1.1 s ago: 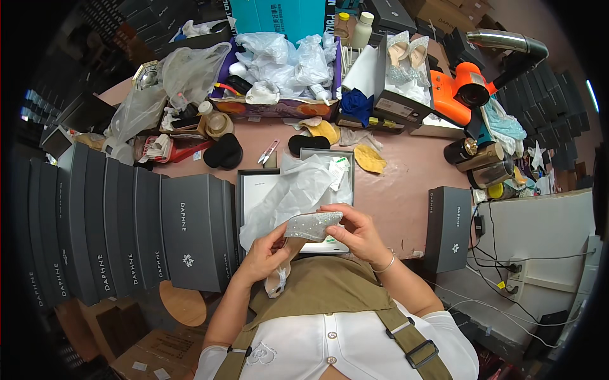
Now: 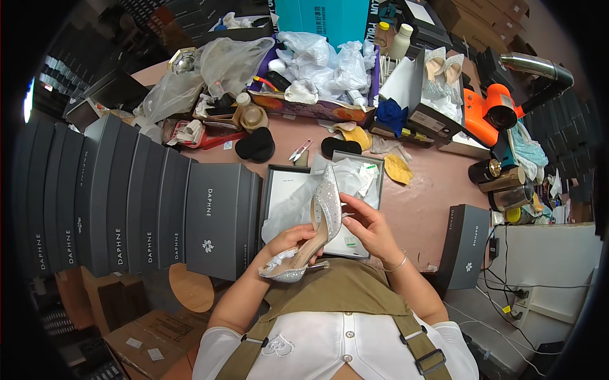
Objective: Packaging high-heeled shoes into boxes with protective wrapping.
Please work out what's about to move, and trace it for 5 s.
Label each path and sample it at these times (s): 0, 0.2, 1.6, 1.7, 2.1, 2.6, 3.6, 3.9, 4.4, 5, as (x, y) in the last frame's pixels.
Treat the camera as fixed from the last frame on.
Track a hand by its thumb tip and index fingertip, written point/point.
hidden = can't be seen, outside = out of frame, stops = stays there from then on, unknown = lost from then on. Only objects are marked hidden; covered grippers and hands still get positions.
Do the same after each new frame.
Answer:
silver glitter high-heeled shoe: (312, 237) (307, 238) (293, 195) (295, 190) (292, 180) (315, 205) (312, 215) (316, 225) (282, 196) (290, 198)
black oval sponge pad: (341, 147) (341, 147) (341, 147) (341, 147) (335, 147) (309, 190) (345, 231) (356, 220) (386, 161) (390, 156)
white tissue paper sheet: (297, 201) (297, 201) (297, 201) (297, 201) (297, 201) (297, 201) (297, 201) (297, 201) (297, 201) (342, 181)
left hand: (313, 231)/(324, 235) (313, 227)/(334, 226) (301, 202)/(305, 197) (305, 199)/(307, 195) (311, 200)/(305, 190) (331, 221)/(321, 200) (317, 239)/(307, 223) (315, 250)/(307, 234) (289, 212)/(279, 200) (352, 198)/(356, 182)
right hand: (345, 221)/(340, 196) (340, 222)/(335, 199) (346, 168)/(343, 163) (343, 149)/(341, 145) (339, 149)/(337, 142) (323, 211)/(313, 193) (354, 244)/(333, 234) (356, 232)/(338, 219) (390, 165)/(392, 150) (358, 215)/(362, 198)

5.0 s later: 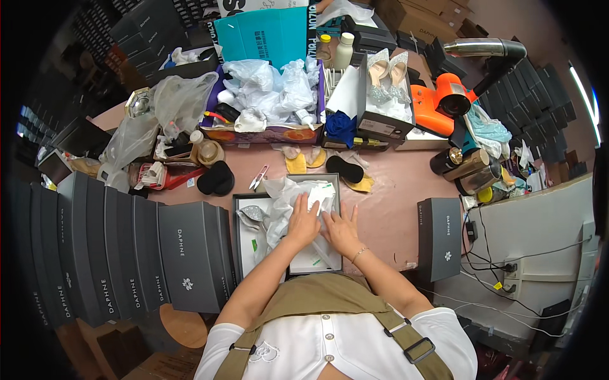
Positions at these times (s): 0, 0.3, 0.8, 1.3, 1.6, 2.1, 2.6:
white tissue paper sheet: (290, 209) (287, 206) (274, 224) stops
shoe in white protective bag: hidden (324, 236) (332, 227) (325, 225) (312, 208) (295, 211) (298, 236)
left hand: (315, 216)/(316, 200) (307, 227)/(308, 223) (316, 250)/(314, 250) (319, 240)/(318, 231) (307, 232)/(325, 229) (281, 240)/(303, 229) (280, 254)/(279, 237)
right hand: (325, 231)/(326, 214) (319, 216)/(325, 201) (330, 213)/(328, 207) (332, 217)/(339, 208) (331, 204)/(334, 193) (320, 224)/(318, 216) (330, 250)/(319, 210)

